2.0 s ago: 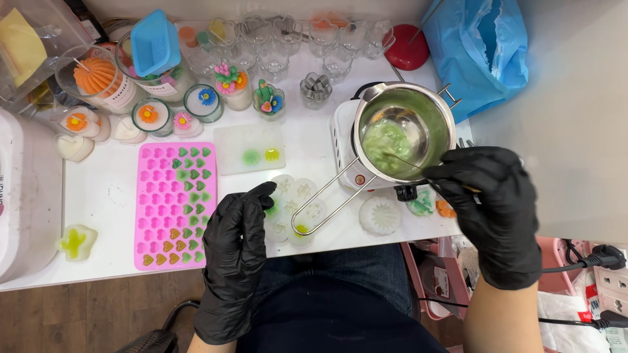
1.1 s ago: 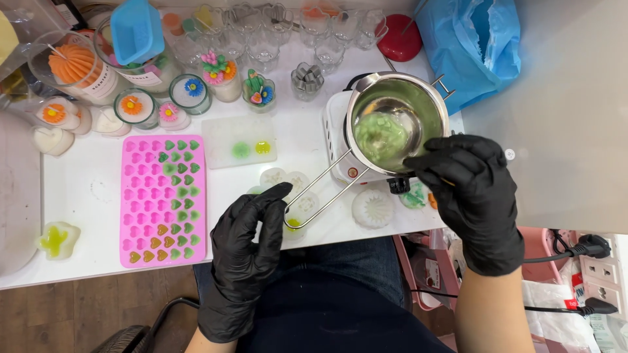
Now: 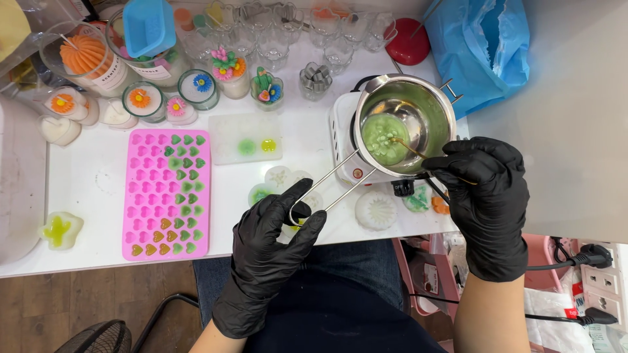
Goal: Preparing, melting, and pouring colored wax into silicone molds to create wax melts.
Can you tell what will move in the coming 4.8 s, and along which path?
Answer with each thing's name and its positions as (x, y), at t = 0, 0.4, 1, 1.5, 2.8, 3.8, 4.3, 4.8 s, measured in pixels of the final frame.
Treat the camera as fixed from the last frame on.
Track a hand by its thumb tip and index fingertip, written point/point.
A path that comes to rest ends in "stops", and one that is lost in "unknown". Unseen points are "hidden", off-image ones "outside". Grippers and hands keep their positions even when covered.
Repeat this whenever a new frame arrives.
steel melting pot with wire handle: (404, 126) (405, 127) (406, 127) (406, 127) (417, 126) stops
long gold stirring spoon: (428, 158) (428, 157) (428, 156) (455, 155) (455, 164) (463, 159) stops
left hand: (321, 217)/(307, 179) (323, 216)/(311, 181) (326, 218)/(313, 182) (333, 218)/(323, 176) (358, 220)/(357, 202) stops
right hand: (434, 167)/(439, 165) (433, 168)/(435, 157) (436, 167)/(444, 155) (470, 153)/(483, 151) (487, 160)/(477, 155) (508, 158)/(490, 155) (494, 160)/(483, 156) (492, 164)/(493, 158)

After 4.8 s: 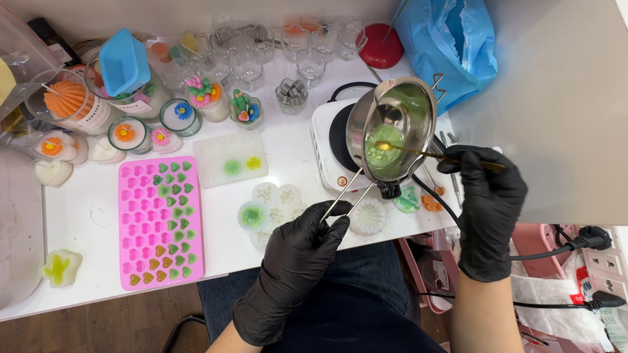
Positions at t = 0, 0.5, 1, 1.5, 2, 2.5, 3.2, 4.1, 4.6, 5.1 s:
steel melting pot with wire handle: (394, 129) (392, 129) (393, 131) (393, 132) (394, 130) (382, 135) (377, 141) (380, 134) stops
long gold stirring spoon: (439, 156) (439, 155) (455, 154) (440, 153) (438, 161) (413, 153) (406, 149) stops
left hand: (345, 227)/(344, 207) (345, 226)/(344, 208) (345, 227)/(343, 209) (344, 227)/(342, 209) (346, 226)/(345, 208) (330, 223)/(335, 208) (276, 208)/(317, 217) (211, 231)/(230, 222) (222, 230)/(238, 221) (228, 231)/(243, 223)
right hand: (468, 158)/(468, 152) (459, 162)/(463, 156) (481, 155)/(479, 151) (478, 155)/(466, 150) (471, 157)/(461, 153) (468, 162)/(470, 146) (463, 186)/(473, 156) (400, 196)/(399, 193) (397, 195)/(385, 196) (388, 196)/(390, 196)

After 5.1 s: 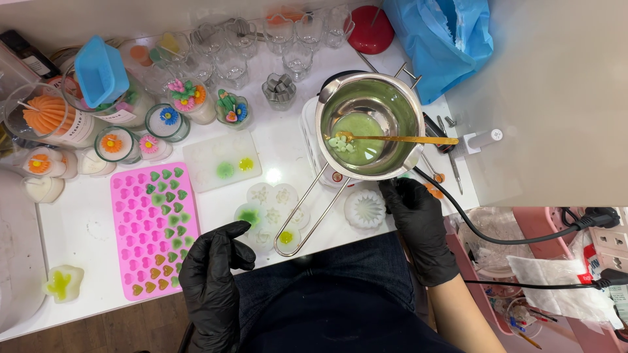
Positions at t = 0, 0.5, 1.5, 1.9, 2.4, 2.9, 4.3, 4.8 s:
steel melting pot with wire handle: (370, 126) (370, 126) (370, 126) (370, 126) (370, 126) (365, 129) (373, 132) (380, 134)
long gold stirring spoon: (398, 138) (398, 138) (398, 138) (398, 138) (398, 138) (382, 145) (408, 146) (407, 163)
left hand: (219, 239)/(236, 229) (222, 237)/(239, 228) (227, 236)/(244, 226) (231, 236)/(247, 226) (233, 236)/(250, 227) (275, 230)/(305, 224) (353, 236)/(365, 233) (356, 242)/(364, 234)
right hand: (385, 189)/(387, 188) (385, 189)/(391, 183) (380, 188)/(393, 185) (376, 189)/(395, 185) (391, 188)/(408, 177) (403, 152)/(406, 131) (444, 148)/(435, 137) (429, 164)/(426, 156)

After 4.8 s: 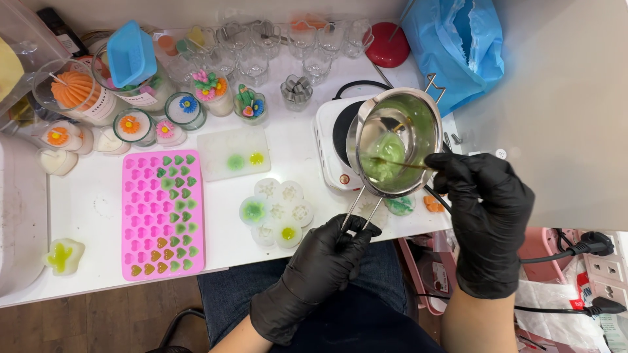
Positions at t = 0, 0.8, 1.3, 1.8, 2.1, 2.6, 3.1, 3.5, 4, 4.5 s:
long gold stirring spoon: (424, 168) (429, 178) (420, 180) (426, 176) (433, 176) (431, 178) (449, 164) (431, 176) (454, 167) (432, 174)
left hand: (367, 239)/(375, 233) (362, 233)/(361, 227) (363, 235)/(362, 227) (364, 235)/(361, 228) (363, 235)/(360, 227) (365, 235)/(360, 226) (367, 235)/(362, 226) stops
right hand: (447, 169)/(444, 162) (433, 188)/(444, 184) (436, 188)/(445, 188) (441, 187)/(446, 186) (446, 187)/(451, 184) (459, 177)/(444, 172) (473, 172)/(470, 165) (463, 175)/(449, 171) (477, 174)/(470, 170) (464, 175)/(450, 171)

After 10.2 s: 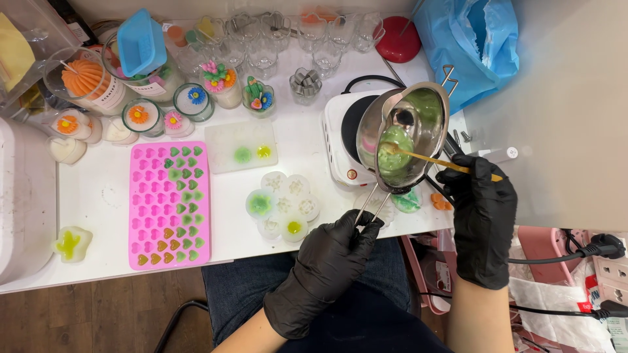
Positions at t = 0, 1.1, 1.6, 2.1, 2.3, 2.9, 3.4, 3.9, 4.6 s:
steel melting pot with wire handle: (406, 136) (408, 137) (397, 134) (303, 135) (258, 134) (194, 135) stops
long gold stirring spoon: (442, 163) (449, 169) (454, 163) (380, 152) (337, 142) (278, 142) (270, 144) (270, 145) (250, 149)
left hand: (376, 232)/(371, 221) (377, 232)/(372, 220) (366, 229)/(361, 221) (278, 236)/(272, 229) (238, 234)/(229, 233) (189, 228)/(187, 227) (185, 230)/(182, 224) (188, 228)/(182, 222) (188, 228)/(180, 219)
right hand: (482, 165)/(462, 162) (481, 166)/(465, 163) (488, 168)/(472, 161) (411, 171)/(407, 154) (366, 157)/(364, 140) (299, 152)/(292, 135) (290, 153)/(282, 138) (291, 155)/(283, 139) (279, 169)/(267, 148)

